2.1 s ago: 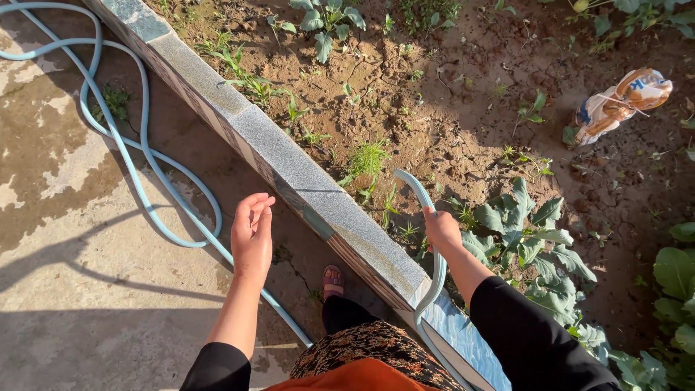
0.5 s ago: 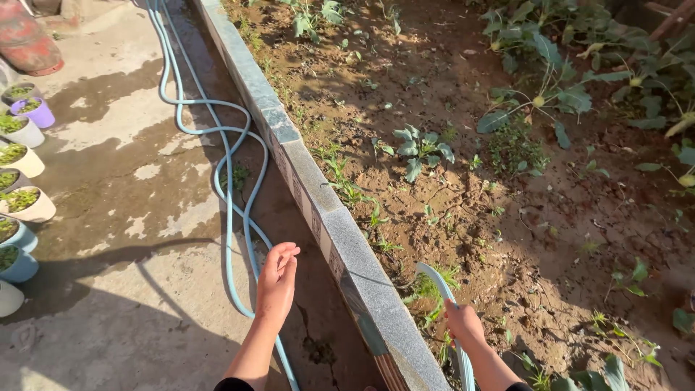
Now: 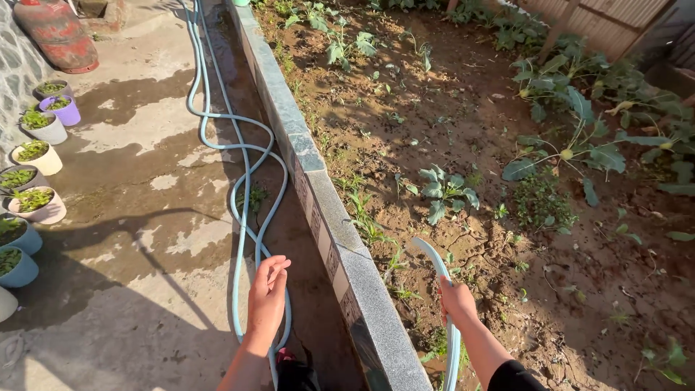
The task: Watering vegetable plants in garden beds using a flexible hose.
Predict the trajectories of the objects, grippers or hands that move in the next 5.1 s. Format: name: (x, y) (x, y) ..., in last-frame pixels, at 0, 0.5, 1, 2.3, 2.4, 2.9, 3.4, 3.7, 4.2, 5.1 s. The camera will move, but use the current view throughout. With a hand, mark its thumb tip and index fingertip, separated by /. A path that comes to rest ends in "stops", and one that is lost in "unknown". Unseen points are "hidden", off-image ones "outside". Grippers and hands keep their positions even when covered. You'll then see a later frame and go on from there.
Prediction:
light blue garden hose: (442, 272) (404, 216) (374, 181) (341, 104) (335, 99) (325, 78) (333, 108) (334, 108) (336, 110) (320, 87)
left hand: (282, 271)/(286, 261) (250, 194)/(252, 185) (231, 148)/(233, 141) (248, 56)/(252, 58) (243, 51)/(247, 53) (232, 42)/(234, 39) (247, 40)/(250, 39) (255, 42)/(258, 40) (252, 39)/(255, 37) (231, 1)/(235, 1)
right hand: (442, 276)/(437, 297) (404, 221)/(402, 238) (371, 185)/(370, 200) (338, 107)/(335, 117) (333, 99)/(330, 108) (323, 79)/(322, 91) (331, 109)/(329, 119) (332, 109)/(331, 119) (334, 111)/(332, 121) (316, 87)/(315, 98)

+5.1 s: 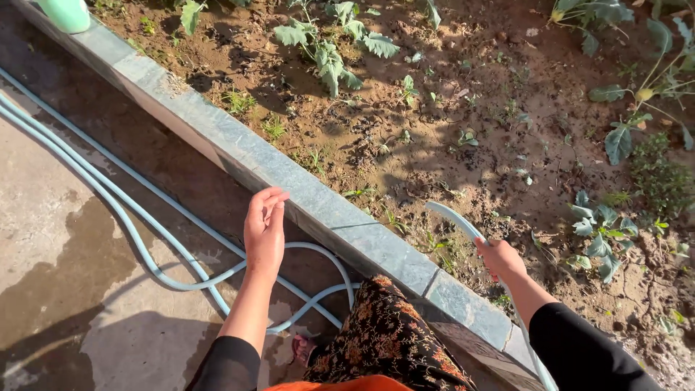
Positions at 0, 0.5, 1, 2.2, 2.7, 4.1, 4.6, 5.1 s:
light blue garden hose: (474, 234) (431, 218) (405, 206) (370, 178) (383, 170) (428, 162) (433, 162) (451, 162)
left hand: (280, 206)/(281, 193) (303, 167)/(306, 160) (292, 153)/(291, 151) (295, 152)/(296, 150) (311, 146)/(314, 144) (376, 128)/(378, 126) (397, 108)/(397, 107) (431, 112)/(428, 112)
right hand: (477, 243)/(479, 259) (428, 221)/(435, 237) (407, 210)/(416, 220) (374, 179)/(374, 191) (384, 174)/(385, 184) (423, 169)/(428, 166) (428, 165)/(433, 166) (445, 164)/(452, 165)

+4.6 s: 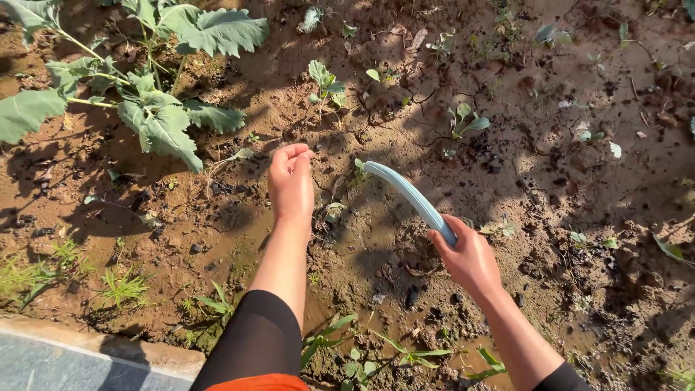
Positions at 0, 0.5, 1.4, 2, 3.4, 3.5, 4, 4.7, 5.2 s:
light blue garden hose: (433, 218) (469, 203) (525, 190) (546, 184) (541, 185) (542, 185) (535, 206) (504, 244) (522, 248)
left hand: (306, 159)/(308, 151) (384, 138)/(379, 134) (422, 120)/(416, 104) (424, 116)/(413, 97) (422, 126)/(414, 104) (422, 126)/(414, 104) stops
right hand: (428, 235)/(436, 222) (462, 218)/(473, 206) (517, 208)/(534, 189) (534, 204)/(556, 177) (533, 209)/(549, 179) (534, 210)/(549, 180) (540, 234)/(542, 204) (517, 264)/(509, 244) (541, 270)/(529, 248)

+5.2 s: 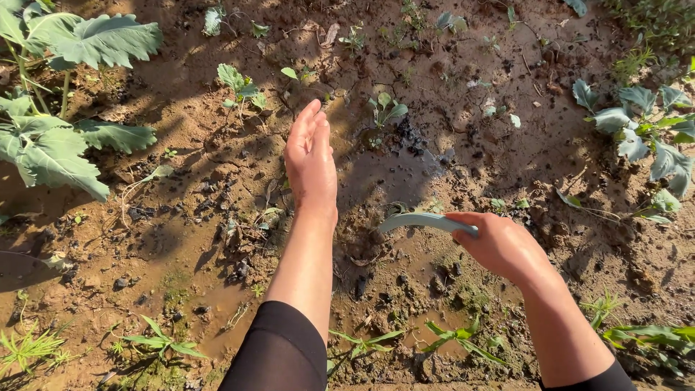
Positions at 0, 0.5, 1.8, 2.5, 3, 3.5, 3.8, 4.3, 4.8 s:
light blue garden hose: (441, 222) (495, 213) (345, 241) (159, 163) (109, 259) (87, 306) (82, 313) (83, 314) (120, 317)
left hand: (324, 123)/(318, 103) (361, 118)/(355, 96) (128, 278)/(120, 260) outside outside outside outside outside outside
right hand: (458, 239)/(448, 221) (508, 232)/(500, 210) (344, 256)/(354, 243) (155, 181)/(174, 159) (117, 273)/(123, 251) (94, 318)/(99, 292) (95, 326)/(101, 296) (93, 330)/(97, 300) (133, 323)/(133, 304)

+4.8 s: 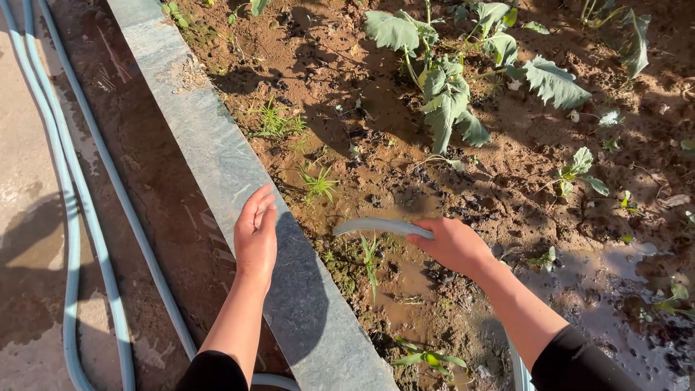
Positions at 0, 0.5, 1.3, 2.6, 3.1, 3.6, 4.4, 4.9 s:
light blue garden hose: (403, 228) (406, 240) (430, 238) hidden (218, 43) (174, 8) outside outside
left hand: (273, 208)/(269, 187) (279, 214)/(275, 193) (249, 229)/(252, 211) outside outside outside outside outside
right hand: (413, 241)/(410, 227) (417, 250)/(410, 239) (436, 254)/(441, 237) unknown

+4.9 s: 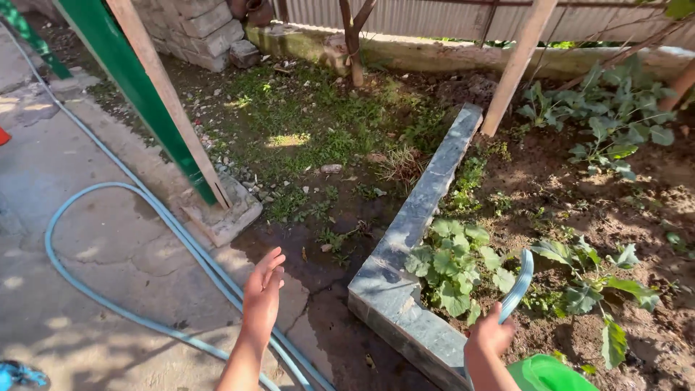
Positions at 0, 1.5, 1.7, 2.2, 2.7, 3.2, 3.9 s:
light blue garden hose: (513, 299) (422, 161) (435, 164) (444, 165) (490, 106) (512, 99) (558, 129)
left hand: (278, 269)/(279, 252) (278, 54)/(286, 50) (306, 47)/(315, 44) (399, 26)/(409, 29) (461, 14)/(470, 20) (512, 15)/(524, 19) (570, 61)/(580, 65)
right hand: (499, 306)/(492, 312) (411, 160)/(410, 167) (424, 164)/(421, 170) (433, 157)/(429, 169) (483, 104)/(476, 107) (502, 93)/(505, 109) (546, 122)/(549, 133)

